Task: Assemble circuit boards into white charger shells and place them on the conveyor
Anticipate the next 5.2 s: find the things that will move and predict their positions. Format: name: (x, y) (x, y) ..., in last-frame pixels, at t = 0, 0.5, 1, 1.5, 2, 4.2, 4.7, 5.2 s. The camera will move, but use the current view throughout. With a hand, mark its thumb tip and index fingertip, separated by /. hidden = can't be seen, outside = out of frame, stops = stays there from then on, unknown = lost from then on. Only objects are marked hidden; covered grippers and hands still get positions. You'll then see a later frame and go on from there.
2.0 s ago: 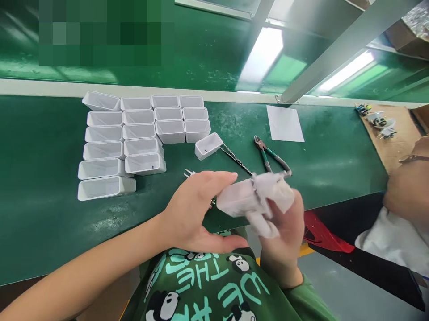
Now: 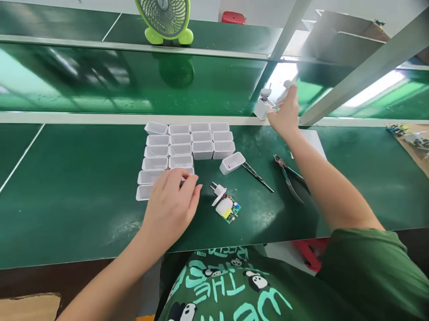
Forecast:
white charger with plug cap: (264, 105) (125, 117) stops
white charger shell: (232, 163) (234, 162) (225, 163) (216, 167) (227, 204) (233, 216) stops
circuit board with plug cap: (227, 206) (229, 208) (246, 192) (242, 190) (244, 185) (265, 222) (262, 221) (259, 220)
left hand: (196, 186)/(198, 181) (232, 175)/(229, 164) (224, 174)/(216, 174) (215, 179)/(206, 180) (231, 213)/(217, 209) (237, 195)/(241, 205) stops
right hand: (271, 101)/(284, 90) (228, 219)/(235, 209) (264, 201)/(256, 189) (257, 201)/(255, 192) (245, 192)/(249, 189) (267, 242)/(263, 200) unknown

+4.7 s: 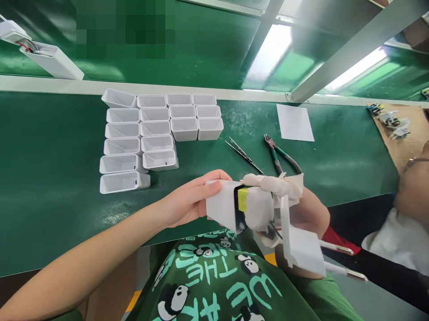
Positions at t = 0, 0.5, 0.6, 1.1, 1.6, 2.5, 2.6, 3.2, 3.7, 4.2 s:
white charger shell: (223, 204) (222, 203) (221, 209) (210, 201) (230, 192) (239, 184) (228, 183) (205, 186) (219, 183) (202, 191)
circuit board with plug cap: (253, 209) (250, 207) (245, 213) (237, 205) (222, 186) (235, 174) (232, 177) (215, 179) (226, 176) (205, 165)
left hand: (226, 182)/(231, 190) (226, 183)/(231, 191) (226, 184)/(231, 193) (213, 173)/(225, 171) (220, 186)/(228, 178) (229, 195)/(232, 194) (235, 198)/(231, 170) (234, 196)/(228, 165) (206, 176)/(207, 158) (235, 219)/(238, 175)

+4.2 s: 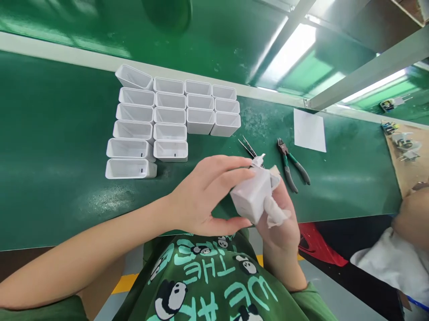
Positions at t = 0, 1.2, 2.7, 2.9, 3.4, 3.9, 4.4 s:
white charger shell: (250, 196) hidden outside stops
white charger shell: (170, 151) (170, 151) (185, 150) (195, 156) (190, 151) (197, 152) (198, 138)
left hand: (248, 223)/(261, 178) (237, 197)/(243, 163) (205, 167)/(227, 158) (209, 168)/(225, 156) (205, 167)/(229, 153) (204, 168)/(221, 153) (195, 153)/(215, 142)
right hand: (263, 196)/(258, 173) (267, 157)/(281, 143) (251, 147)/(247, 141) (251, 152)/(253, 153) (255, 156)/(258, 159) (255, 160)/(256, 160) (253, 160)/(255, 161)

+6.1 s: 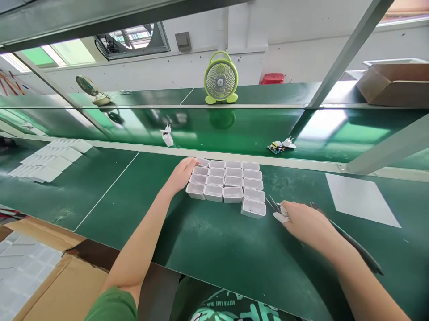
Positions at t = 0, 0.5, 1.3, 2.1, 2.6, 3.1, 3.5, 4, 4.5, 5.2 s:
white charger shell: (195, 190) (195, 190) (193, 193) (250, 228) (241, 232) (241, 234) (242, 234) (242, 234) (243, 234) (269, 255)
circuit board with plug cap: (279, 146) (279, 146) (290, 173) (305, 164) (267, 239) (264, 237) (260, 233) (260, 233) (260, 237) (260, 242)
left hand: (192, 157)/(199, 162) (197, 188)/(189, 173) (197, 198)/(192, 205) (256, 253)/(251, 218) (249, 247)/(250, 209) (251, 247)/(251, 210) (251, 246)/(253, 210) (251, 245)/(254, 211) (253, 250)/(255, 213) (257, 296)/(263, 230)
right hand: (287, 216)/(287, 219) (285, 156)/(287, 148) (299, 160)/(292, 156) (307, 165)/(304, 166) (278, 271)/(282, 219) (275, 263)/(274, 223) (276, 264)/(279, 214) (276, 265)/(276, 217) unknown

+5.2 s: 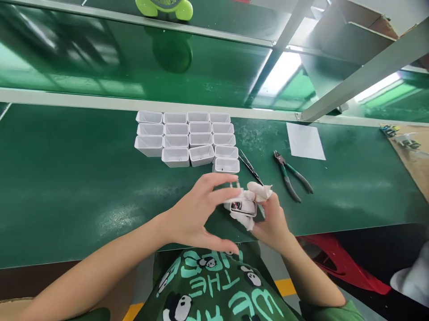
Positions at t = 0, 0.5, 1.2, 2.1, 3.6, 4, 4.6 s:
white charger shell: (243, 208) (250, 208) (247, 208) (235, 201) (238, 211) (238, 213) (269, 78)
circuit board with plug cap: (236, 202) (242, 195) (241, 199) (243, 197) (225, 213) (220, 216) (280, 58)
left hand: (237, 252)/(245, 193) (233, 211)/(244, 209) (240, 221)/(247, 215) (226, 209)/(221, 190) (239, 233)/(238, 189) (234, 254)/(229, 193) (200, 172)/(203, 160)
right hand: (240, 216)/(250, 188) (242, 218)/(256, 190) (245, 216)/(249, 193) (253, 219)/(246, 215) (244, 221)/(241, 198) (246, 227)/(244, 204) (269, 94)/(283, 71)

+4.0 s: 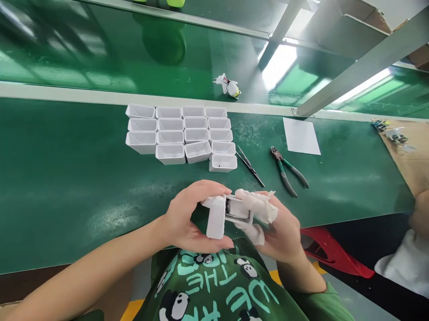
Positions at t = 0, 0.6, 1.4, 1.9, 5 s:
white charger shell: (198, 151) (198, 151) (199, 159) (202, 171) (214, 194)
white charger shell: (236, 210) (267, 69) (203, 35) stops
circuit board with plug cap: (217, 214) (279, 46) outside stops
circuit board with plug cap: (230, 87) (230, 87) (248, 99) (256, 130) hidden
left hand: (233, 252)/(226, 191) (196, 169)/(199, 156) (185, 169)/(191, 165) (207, 184)/(200, 169) (225, 211)/(228, 170)
right hand: (244, 224)/(241, 201) (265, 88)/(280, 64) (252, 111)/(245, 94) (274, 137)/(266, 125) unknown

